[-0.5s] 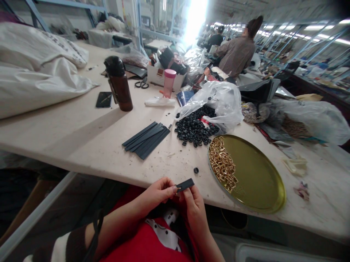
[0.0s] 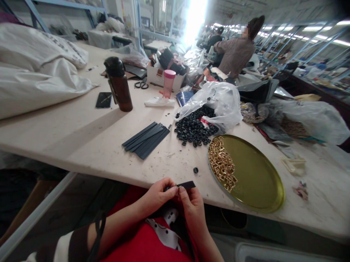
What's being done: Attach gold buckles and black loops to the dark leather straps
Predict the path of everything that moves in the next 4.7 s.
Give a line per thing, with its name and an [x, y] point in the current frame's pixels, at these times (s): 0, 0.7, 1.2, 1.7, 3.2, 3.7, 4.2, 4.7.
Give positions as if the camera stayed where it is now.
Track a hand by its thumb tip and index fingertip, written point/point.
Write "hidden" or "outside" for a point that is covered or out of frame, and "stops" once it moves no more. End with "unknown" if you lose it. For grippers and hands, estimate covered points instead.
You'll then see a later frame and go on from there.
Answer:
right hand: [182, 190]/[179, 187] [184, 187]/[179, 185] [184, 188]/[182, 189] [181, 191]/[179, 194] [179, 191]/[177, 194] [178, 189]/[176, 191] stops

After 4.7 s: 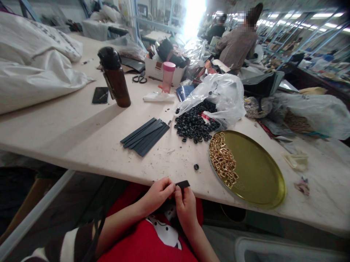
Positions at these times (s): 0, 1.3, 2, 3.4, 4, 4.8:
dark leather strap: [180, 186] [180, 186] [180, 186] [182, 185] [184, 184] [161, 161]
gold buckle: hidden hidden hidden [181, 187] [175, 172] [168, 155]
left hand: [176, 185]/[172, 193] [175, 185]/[171, 194] [175, 186]/[171, 194] [180, 187]/[176, 190] [183, 188]/[175, 190] [171, 157]/[166, 159]
right hand: [178, 188]/[175, 187] [177, 190]/[175, 189] [177, 188]/[174, 187] [184, 189]/[181, 187] [184, 188]/[184, 187] [195, 166]/[196, 167]

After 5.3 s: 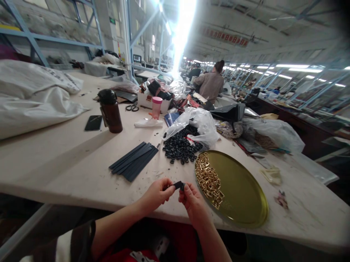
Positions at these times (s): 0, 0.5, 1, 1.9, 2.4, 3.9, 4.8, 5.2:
dark leather strap: [175, 186] [171, 194] [169, 195] [164, 198] [166, 205] [146, 178] stops
gold buckle: [164, 186] [172, 194] [176, 195] [183, 197] hidden [170, 177] stops
small black loop: [182, 187] [182, 192] [176, 198] [171, 198] [169, 207] [166, 176] stops
dark leather strap: hidden hidden hidden hidden hidden [129, 158] [147, 182] [146, 173]
left hand: [175, 187]/[172, 191] [172, 199]/[177, 193] [171, 195]/[169, 189] [167, 201]/[169, 195] [167, 212]/[170, 205] [141, 157]/[139, 156] [155, 169]/[156, 159] [155, 160]/[156, 161]
right hand: [186, 185]/[181, 187] [181, 191]/[180, 192] [176, 193]/[172, 193] [173, 195]/[176, 192] [170, 207]/[168, 209] [173, 176]/[172, 176] [175, 169]/[174, 166] [167, 161]/[170, 164]

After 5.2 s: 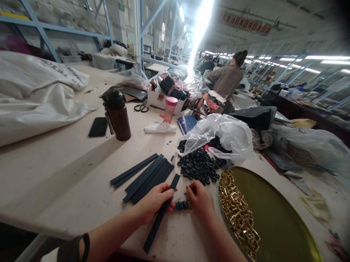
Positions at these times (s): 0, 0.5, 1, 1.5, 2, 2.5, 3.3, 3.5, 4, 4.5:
dark leather strap: [162, 211] [191, 215] [204, 257] [201, 239] [197, 221] [187, 214] [199, 259] [201, 257] [196, 243] [190, 246]
small black loop: [187, 188] [203, 212] [211, 253] hidden hidden hidden hidden hidden hidden hidden
gold buckle: hidden hidden hidden hidden hidden hidden hidden hidden [230, 195] [203, 255]
left hand: [175, 192]/[175, 191] [194, 221]/[191, 228] outside [205, 241]/[195, 245] [207, 227]/[199, 232] [188, 220]/[187, 223] outside outside [204, 254]/[196, 250] outside/[199, 252]
right hand: [188, 187]/[191, 191] [209, 213]/[206, 213] [218, 258]/[209, 241] [207, 239]/[204, 232] [197, 226]/[197, 221] [222, 188]/[222, 190] unknown

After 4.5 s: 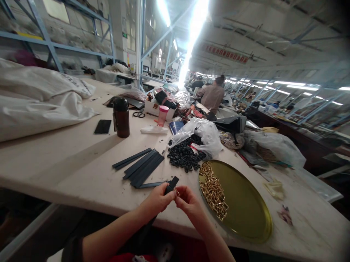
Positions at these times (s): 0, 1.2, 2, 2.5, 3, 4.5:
dark leather strap: [170, 188] [175, 196] [176, 200] [180, 199] [181, 201] [177, 184]
gold buckle: [177, 192] [184, 191] [183, 193] [178, 196] [177, 206] [174, 182]
left hand: [180, 191]/[175, 193] [180, 199]/[177, 204] [179, 204]/[178, 210] [180, 203]/[178, 210] [182, 204]/[178, 210] [179, 186]/[177, 182]
right hand: [174, 197]/[175, 193] [186, 195]/[185, 191] [185, 196]/[181, 192] [181, 200]/[177, 197] [184, 200]/[182, 203] [184, 178]/[181, 185]

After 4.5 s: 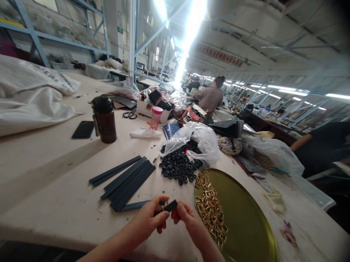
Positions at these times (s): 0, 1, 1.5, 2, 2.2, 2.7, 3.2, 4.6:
dark leather strap: [168, 208] [163, 211] [174, 211] [184, 211] [181, 208] [173, 223] [169, 234] [170, 245]
gold buckle: [164, 206] hidden hidden hidden hidden hidden [170, 235] [186, 240]
small black loop: hidden hidden [186, 189] [186, 201] [186, 207] [180, 223] [177, 228] [174, 245]
left hand: [170, 213]/[168, 205] [167, 221]/[162, 216] unknown
right hand: [177, 200]/[174, 208] [182, 190]/[179, 187] [188, 195]/[189, 187] [186, 202]/[185, 197] [189, 207]/[183, 200] [184, 224]/[183, 226] [177, 228]/[177, 226] [177, 235]/[177, 233]

